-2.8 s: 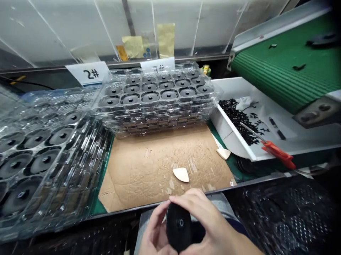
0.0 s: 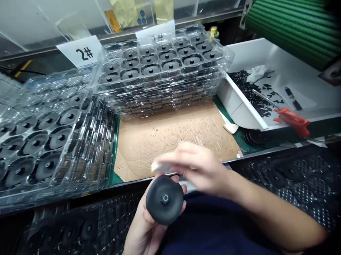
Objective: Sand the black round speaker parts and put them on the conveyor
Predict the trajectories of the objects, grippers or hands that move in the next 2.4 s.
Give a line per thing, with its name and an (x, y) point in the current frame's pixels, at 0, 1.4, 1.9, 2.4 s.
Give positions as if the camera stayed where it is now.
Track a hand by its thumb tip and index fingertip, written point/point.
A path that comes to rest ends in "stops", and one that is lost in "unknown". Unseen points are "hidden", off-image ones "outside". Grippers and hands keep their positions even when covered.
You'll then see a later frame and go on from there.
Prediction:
black round speaker part: hidden (159, 176) (157, 182) (161, 192)
white wedge-shaped sanding sponge: (161, 167) (172, 156) (154, 192) (173, 156)
right hand: (174, 175)/(158, 171) (182, 164)/(171, 150) (173, 197)/(156, 188) (180, 156)/(168, 153)

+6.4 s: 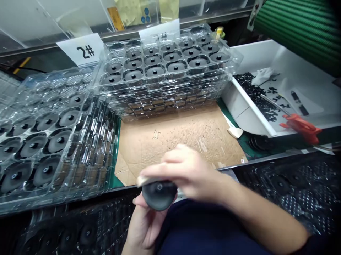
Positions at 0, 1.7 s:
black round speaker part: (159, 193) (160, 212)
white wedge-shaped sanding sponge: (144, 181) (128, 202)
left hand: (145, 189)/(151, 173) (149, 202)/(157, 180)
right hand: (165, 180)/(146, 180) (153, 194)/(136, 189)

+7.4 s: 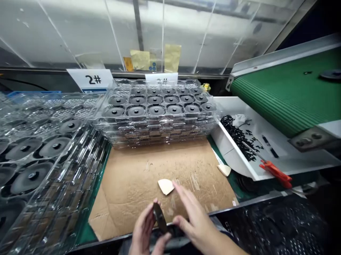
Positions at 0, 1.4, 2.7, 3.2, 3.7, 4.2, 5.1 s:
black round speaker part: (160, 218) (163, 222) outside (172, 237) (159, 217) (152, 220) hidden
white wedge-shaped sanding sponge: (166, 186) (178, 236) (166, 235) (184, 187) (179, 198) (149, 231) (163, 210)
left hand: (156, 224)/(143, 203) (161, 222)/(158, 200) (165, 241)/(175, 229) (149, 237)/(169, 209) (146, 227)/(151, 200) (151, 239)/(142, 208) unknown
right hand: (171, 221)/(170, 189) (173, 230)/(157, 229) (180, 233)/(165, 234) (184, 193)/(180, 182) (182, 205)/(173, 196) outside/(147, 236) (177, 214)/(162, 213)

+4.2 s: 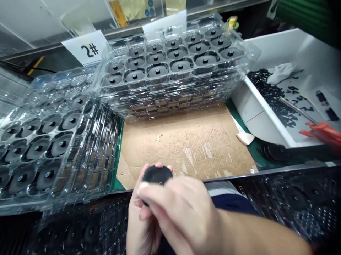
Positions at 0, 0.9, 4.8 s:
black round speaker part: (157, 178) hidden (164, 186)
white wedge-shaped sanding sponge: (143, 188) (161, 171) (176, 172)
right hand: (160, 208)/(145, 191) (179, 175)/(164, 173) (187, 173)/(174, 166)

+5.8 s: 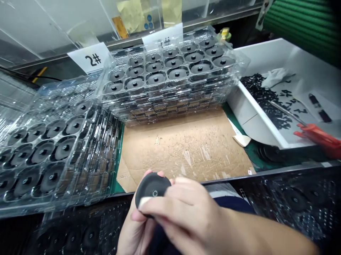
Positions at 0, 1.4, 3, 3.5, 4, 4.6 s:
black round speaker part: (152, 192) (151, 199) (158, 192) (156, 199) (177, 190) (184, 216)
white wedge-shaped sanding sponge: (145, 203) (159, 193) (135, 215) (180, 155) stops
left hand: (146, 201)/(150, 174) (143, 212)/(144, 179) (157, 202)/(159, 184) (135, 199)/(158, 177) (185, 206)/(148, 176) (205, 249)/(167, 169)
right hand: (165, 210)/(147, 201) (169, 217)/(153, 196) (155, 212)/(135, 204) (190, 157)/(187, 142) (202, 178)/(196, 169) (199, 226)/(198, 215)

